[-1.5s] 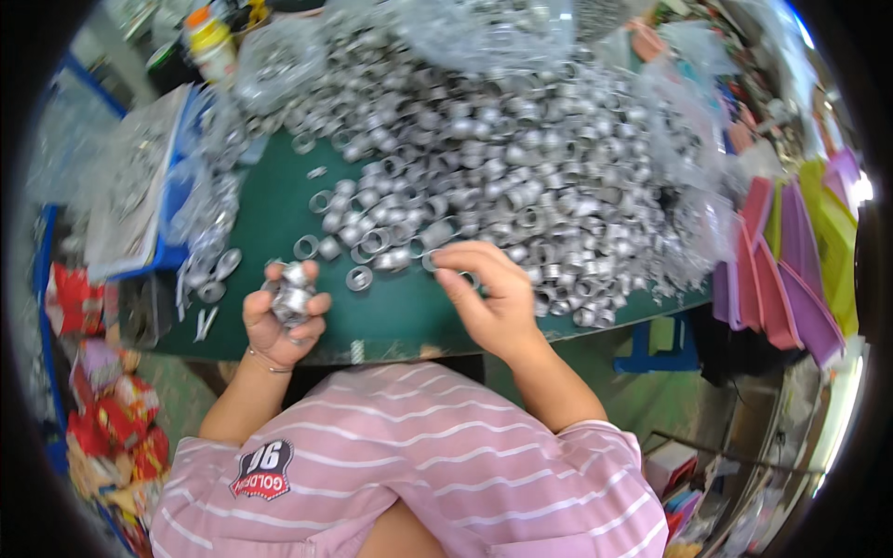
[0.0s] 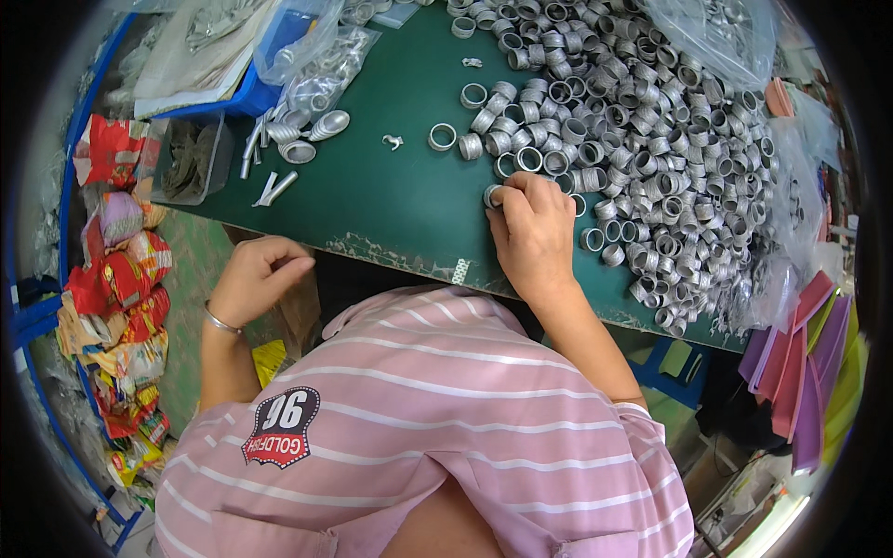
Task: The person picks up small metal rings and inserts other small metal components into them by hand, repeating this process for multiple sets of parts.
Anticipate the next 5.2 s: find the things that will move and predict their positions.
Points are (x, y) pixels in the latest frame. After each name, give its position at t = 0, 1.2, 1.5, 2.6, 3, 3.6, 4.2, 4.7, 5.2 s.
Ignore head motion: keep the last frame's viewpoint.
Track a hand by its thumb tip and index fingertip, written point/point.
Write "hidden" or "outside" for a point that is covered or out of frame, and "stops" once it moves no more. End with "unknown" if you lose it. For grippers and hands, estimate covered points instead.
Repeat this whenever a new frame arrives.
silver metal ring: (495, 197) (487, 249) (486, 121) hidden hidden hidden hidden hidden hidden
left hand: (307, 266)/(307, 262) (484, 265)/(495, 242) (487, 147)/(498, 110) (287, 268)/(288, 272) (279, 258)/(283, 260) (394, 236)/(393, 226) (505, 215)/(536, 139) (601, 194)/(621, 180) (624, 193)/(626, 188)
right hand: (498, 211)/(501, 193) (497, 270)/(504, 259) (602, 149)/(610, 134) (726, 103)/(728, 94) (725, 95)/(730, 103) (530, 228)/(552, 181) (513, 215)/(519, 183) (675, 213)/(680, 205) (639, 207)/(652, 205)

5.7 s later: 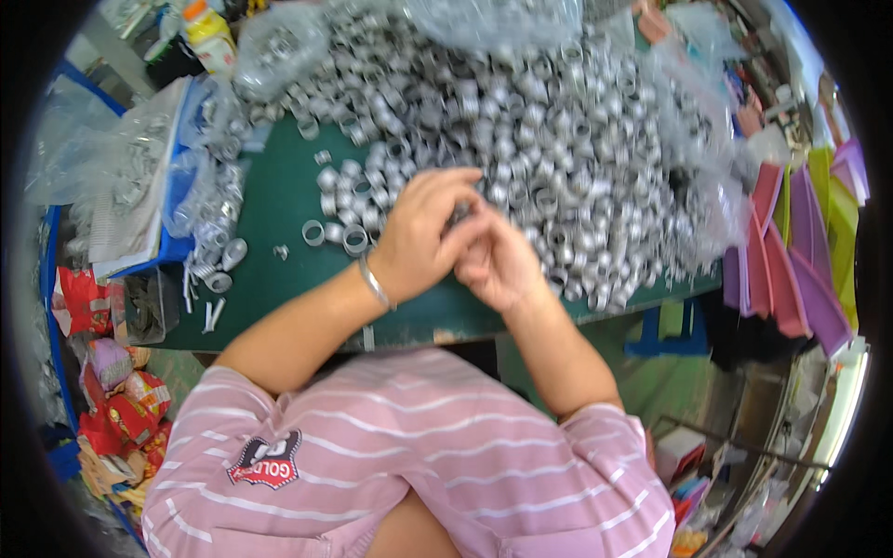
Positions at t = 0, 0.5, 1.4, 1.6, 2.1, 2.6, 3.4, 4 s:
bunch of silver metal rings: hidden hidden (433, 280) (440, 282) (432, 291) (431, 287) (403, 292) (243, 382)
left hand: (474, 219)/(471, 197) (388, 232)/(381, 202) (443, 261)/(452, 264) (446, 258)/(462, 265) (441, 256)/(462, 259) (438, 255)/(455, 262) (398, 252)/(427, 260) (233, 363)/(239, 358)
right hand: (482, 207)/(463, 209) outside (564, 183)/(562, 169) (560, 184)/(564, 173) (536, 183)/(546, 185) (520, 181)/(529, 181) (427, 302)/(437, 279) (440, 309)/(442, 303)

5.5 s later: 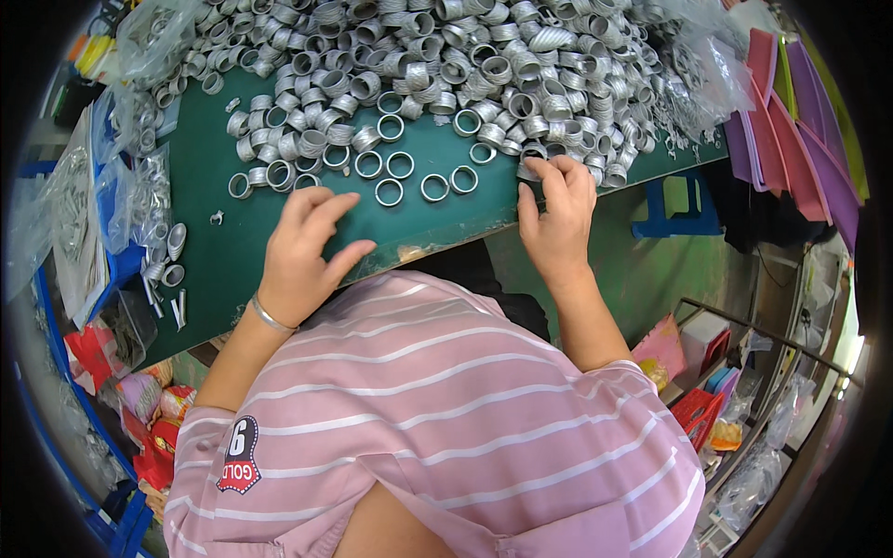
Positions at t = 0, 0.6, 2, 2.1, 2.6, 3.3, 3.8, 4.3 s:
silver metal ring: (530, 169) (463, 215) (409, 223) (414, 227) (436, 222) (463, 217) (438, 242) (473, 192)
silver metal ring: (463, 179) (463, 179) (463, 179) (463, 179) (466, 180) (409, 219) stops
left hand: (356, 238)/(350, 200) (430, 237)/(427, 190) (402, 250)/(379, 196) (399, 249)/(382, 200) (368, 228)/(362, 202) (404, 242)/(381, 186) (398, 244)/(367, 183) (372, 220)/(355, 179)
right hand: (527, 187)/(531, 162) (471, 207)/(469, 193) (437, 213)/(405, 195) (439, 214)/(406, 197) (478, 187)/(480, 178) (440, 209)/(436, 195) (445, 211)/(408, 207) (447, 198)/(451, 171)

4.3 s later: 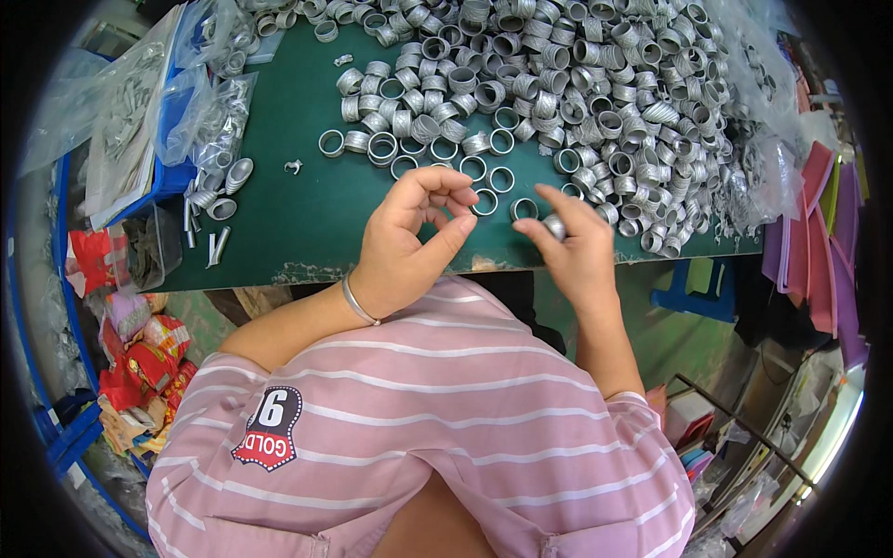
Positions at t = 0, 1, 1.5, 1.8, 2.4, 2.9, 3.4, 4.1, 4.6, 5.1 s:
silver metal ring: (554, 226) (523, 242) (515, 271) (582, 229) hidden hidden hidden hidden hidden hidden
silver metal ring: (507, 237) (516, 234) (509, 243) (580, 197) hidden hidden hidden hidden hidden hidden
silver metal ring: (525, 211) (492, 232) (508, 228) (577, 182) hidden hidden hidden hidden hidden hidden
silver metal ring: (501, 179) (501, 179) (501, 179) (501, 179) (501, 179) (501, 187) (479, 212) (505, 222) (523, 230) (507, 240)
silver metal ring: (484, 202) (484, 202) (484, 202) (484, 202) (484, 202) (484, 202) (484, 202) (484, 202) (487, 212) (475, 220)
left hand: (468, 225)/(465, 181) (483, 254)/(483, 187) (483, 244)/(485, 206) (447, 220)/(443, 179) (434, 197)/(426, 159) (445, 202)/(441, 168) (473, 238)/(458, 173) (429, 201)/(421, 164) (450, 212)/(453, 191) (468, 246)/(456, 188)
right hand: (530, 224)/(540, 201) (497, 253)/(495, 216) (535, 232)/(498, 202) (623, 173)/(588, 151) (773, 79)/(770, 68) (508, 207)/(514, 195) (510, 207)/(516, 186) (512, 206)/(512, 192) (488, 238)/(491, 221) (497, 211)/(488, 192)

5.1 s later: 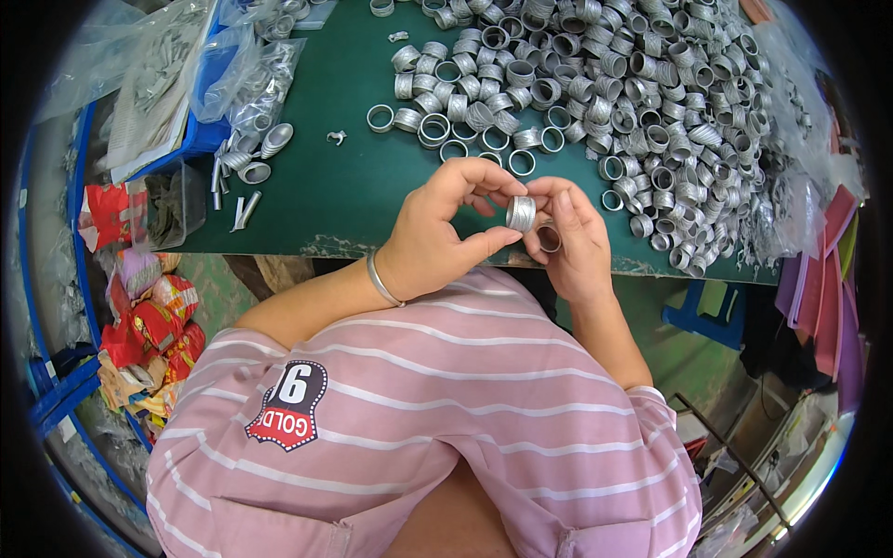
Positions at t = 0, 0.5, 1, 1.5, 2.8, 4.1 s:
silver metal ring: (548, 237) (566, 227) (562, 214) (565, 256) (579, 217) hidden
silver metal ring: (520, 162) (520, 162) (520, 195) (544, 202) (585, 175) hidden
left hand: (510, 239)/(507, 180) (218, 507)/(228, 483) unknown
right hand: (542, 208)/(534, 187) (560, 195)/(556, 178) (526, 216)/(536, 198) (561, 220)/(548, 171) (579, 174)/(575, 155) (534, 210)/(539, 201)

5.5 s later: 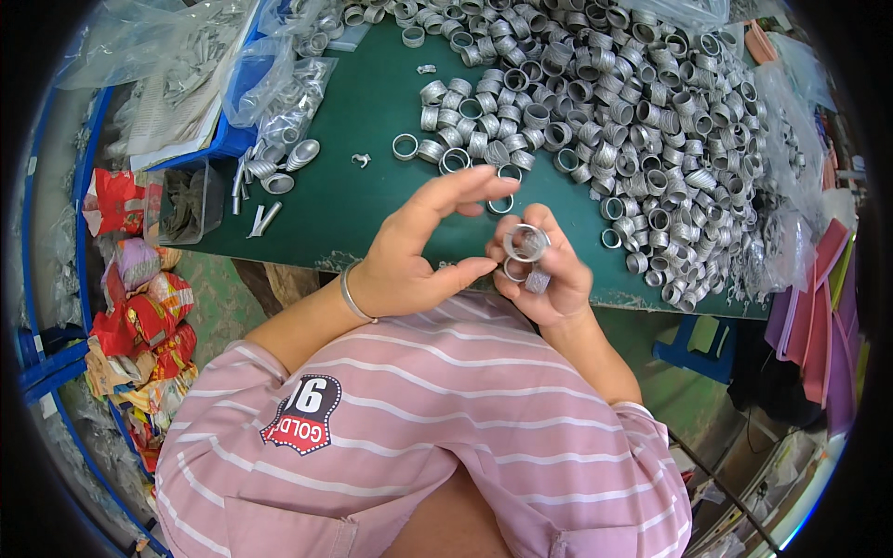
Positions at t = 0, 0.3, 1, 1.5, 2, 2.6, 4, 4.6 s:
silver metal ring: (500, 202) (500, 202) (500, 202) (500, 202) (503, 202) (518, 231) (528, 231) hidden
silver metal ring: (525, 243) (572, 185) (562, 239) (546, 248) (552, 243) (558, 238) (534, 269) hidden
silver metal ring: hidden hidden (502, 220) (506, 233) (238, 272) hidden hidden hidden
left hand: (483, 255)/(486, 170) (458, 222)/(454, 170) (498, 239)/(490, 177) (488, 249)/(500, 206) (225, 266)/(231, 259) (273, 295)/(280, 288) (447, 224)/(425, 161) (440, 230)/(446, 225)
right hand: (562, 238)/(537, 220) (541, 181)/(543, 175) (525, 232)/(529, 215) (506, 253)/(512, 217) (508, 222)/(511, 208) (527, 250)/(541, 233) (550, 244)/(525, 201) (792, 129)/(800, 129)

